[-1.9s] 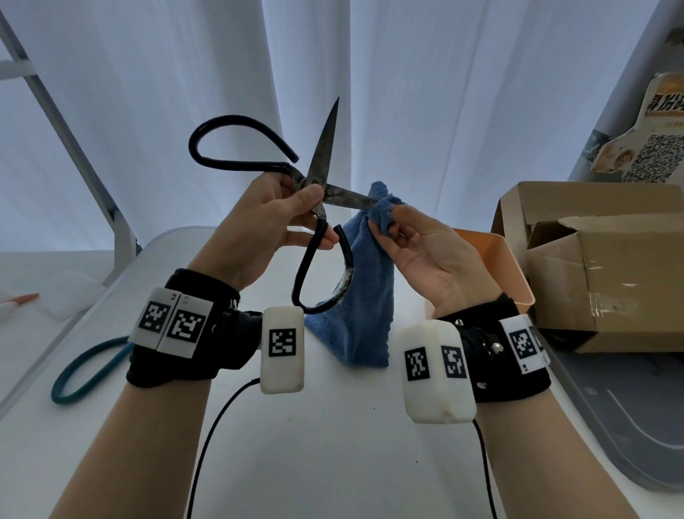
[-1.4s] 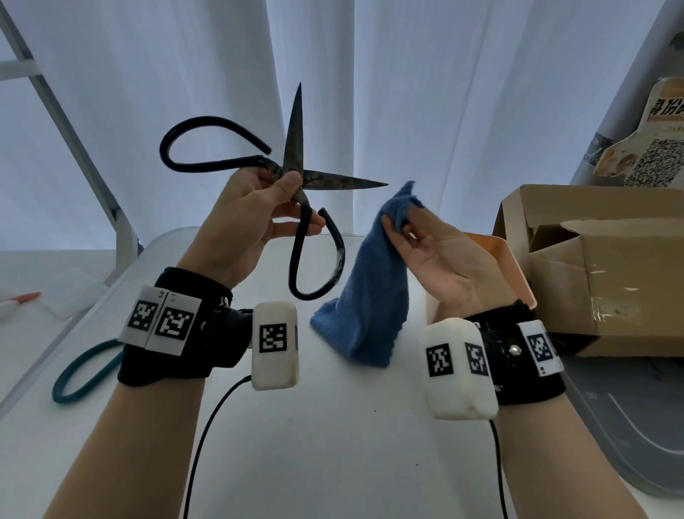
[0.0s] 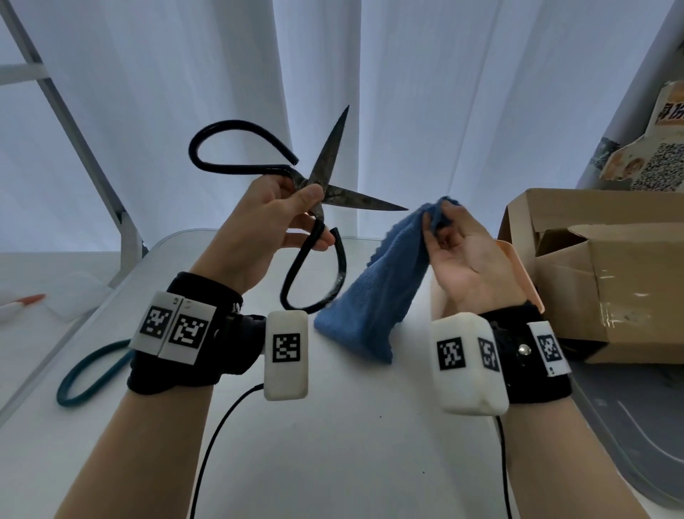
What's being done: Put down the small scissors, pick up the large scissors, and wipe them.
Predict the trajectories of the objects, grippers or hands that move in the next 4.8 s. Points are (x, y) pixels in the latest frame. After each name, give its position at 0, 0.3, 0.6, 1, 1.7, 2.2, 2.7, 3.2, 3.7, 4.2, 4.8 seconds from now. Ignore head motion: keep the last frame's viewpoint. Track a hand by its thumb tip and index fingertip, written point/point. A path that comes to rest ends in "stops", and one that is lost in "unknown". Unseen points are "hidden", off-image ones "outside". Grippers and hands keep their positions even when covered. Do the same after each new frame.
large black-handled scissors: (312, 190) (326, 212) (337, 217) (340, 218) (317, 205) (353, 225) (356, 222) (306, 196) (315, 205) (343, 215) (355, 219)
blue cloth: (383, 287) (393, 290) (380, 296) (375, 298) (377, 301) (375, 303) (378, 302) (378, 299) (393, 286) (375, 292) (372, 295)
left hand: (318, 187)/(319, 197) (328, 210)/(324, 217) (337, 216)/(333, 218) (343, 218)/(337, 219) (319, 202)/(316, 206) (356, 224)/(347, 226) (356, 220)/(346, 225) (306, 190)/(307, 194) (316, 199)/(311, 203) (345, 212)/(335, 216) (359, 216)/(348, 221)
right hand: (437, 202)/(444, 206) (418, 197)/(411, 198) (382, 216)/(367, 222) (369, 235)/(375, 219) (363, 243)/(383, 228) (366, 235)/(388, 222) (367, 238)/(394, 223) (374, 241)/(399, 223) (420, 201)/(414, 196) (370, 238)/(388, 219) (367, 237)/(396, 225)

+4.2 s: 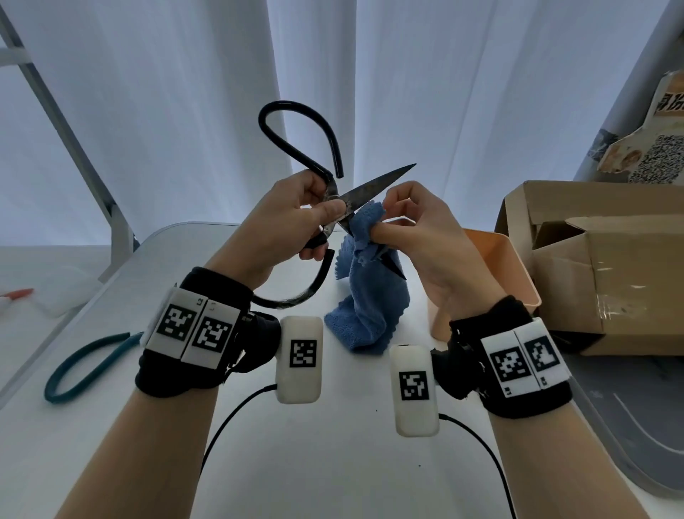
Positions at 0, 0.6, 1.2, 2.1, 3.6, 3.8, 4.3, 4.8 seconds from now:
large black-handled scissors: (338, 207) (350, 210) (348, 211) (285, 183) (368, 207) (402, 203) (426, 196) (419, 194)
blue cloth: (371, 285) (367, 287) (367, 289) (370, 300) (352, 305) (352, 305) (356, 315) (320, 308)
left hand: (340, 204)/(330, 207) (354, 207)/(343, 212) (352, 208)/(343, 213) (286, 178)/(283, 185) (361, 219)/(350, 193) (350, 201)/(333, 188) (389, 324)/(389, 308) (352, 329)/(352, 321)
right hand: (365, 230)/(383, 210) (362, 229)/(392, 217) (361, 235)/(383, 217) (392, 251)/(397, 231) (366, 205)/(357, 209) (390, 203)/(390, 204) (411, 195)/(420, 196) (409, 191)/(409, 193)

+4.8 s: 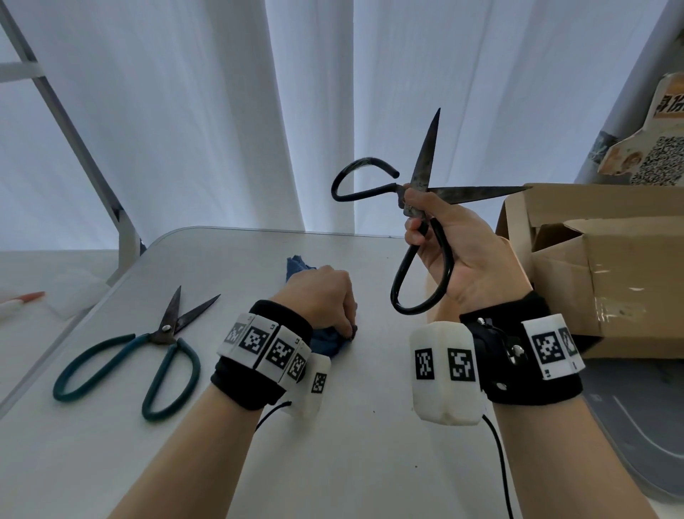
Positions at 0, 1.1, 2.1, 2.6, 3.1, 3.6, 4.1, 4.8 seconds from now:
large black-handled scissors: (415, 198) (377, 215) (367, 212) (378, 206) (352, 206) (343, 208) (359, 217) (368, 224)
blue cloth: (318, 310) (305, 270) (322, 269) (328, 277) (338, 271) stops
left hand: (352, 331)/(352, 324) (310, 178)/(291, 204) (354, 205)/(341, 205) (369, 242)/(345, 242) (318, 190)/(330, 209) (337, 203)/(315, 200) (341, 205)/(325, 196) (349, 211)/(334, 205)
right hand: (405, 195)/(405, 197) (373, 221)/(373, 210) (358, 233)/(354, 208) (372, 225)/(368, 200) (362, 231)/(347, 193) (357, 209)/(336, 199) (351, 220)/(362, 220) (346, 227)/(369, 218)

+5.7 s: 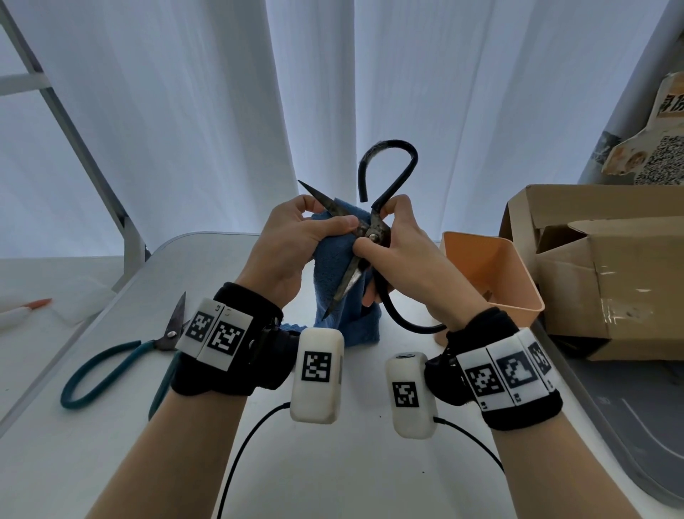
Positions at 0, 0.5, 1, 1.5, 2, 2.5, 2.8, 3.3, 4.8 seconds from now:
large black-handled scissors: (373, 230) (380, 219) (367, 217) (370, 214) (365, 216) (371, 209) (366, 212) (365, 214) (381, 204)
blue cloth: (342, 278) (341, 283) (336, 280) (333, 280) (339, 278) (339, 275) (341, 279) (340, 281) (325, 274)
left hand: (353, 221)/(338, 212) (345, 223)/(358, 227) (347, 221)/(354, 226) (353, 207)/(368, 221) (356, 206)/(361, 214) (349, 201)/(341, 222) (352, 207)/(353, 217) (344, 212)/(364, 212) (331, 206)/(325, 199)
right hand: (357, 239)/(375, 220) (368, 224)/(377, 198) (358, 225)/(364, 196) (361, 222)/(368, 193) (355, 227)/(360, 198) (358, 220)/(367, 195) (354, 227)/(362, 199) (353, 229)/(356, 193) (372, 215)/(375, 164)

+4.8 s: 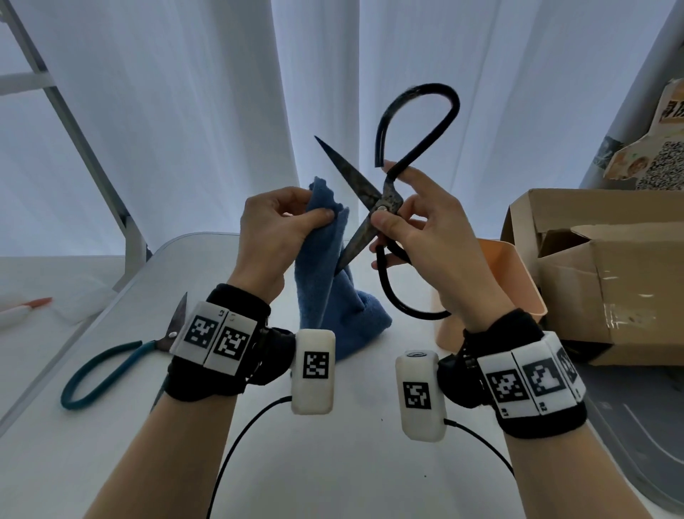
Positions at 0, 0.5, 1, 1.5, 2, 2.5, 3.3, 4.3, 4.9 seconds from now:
large black-handled scissors: (385, 207) (385, 208) (368, 217) (396, 212) (392, 211) (389, 213) (392, 214) (377, 217) (372, 221)
blue cloth: (328, 276) (345, 283) (340, 284) (344, 276) (337, 282) (337, 284) (329, 286) (347, 280) (347, 278)
left hand: (335, 208)/(328, 201) (341, 219)/(362, 200) (357, 220)/(363, 222) (336, 210)/(348, 211) (342, 206)/(344, 217) (353, 227)/(350, 219) (332, 224)/(333, 231) (354, 232)/(371, 226) (351, 225)/(367, 217)
right hand: (376, 217)/(380, 167) (378, 213)/(381, 167) (362, 229)/(356, 181) (388, 216)/(392, 178) (383, 212)/(387, 183) (382, 217)/(382, 185) (385, 223)/(381, 185) (368, 232)/(364, 194) (364, 235)/(360, 197)

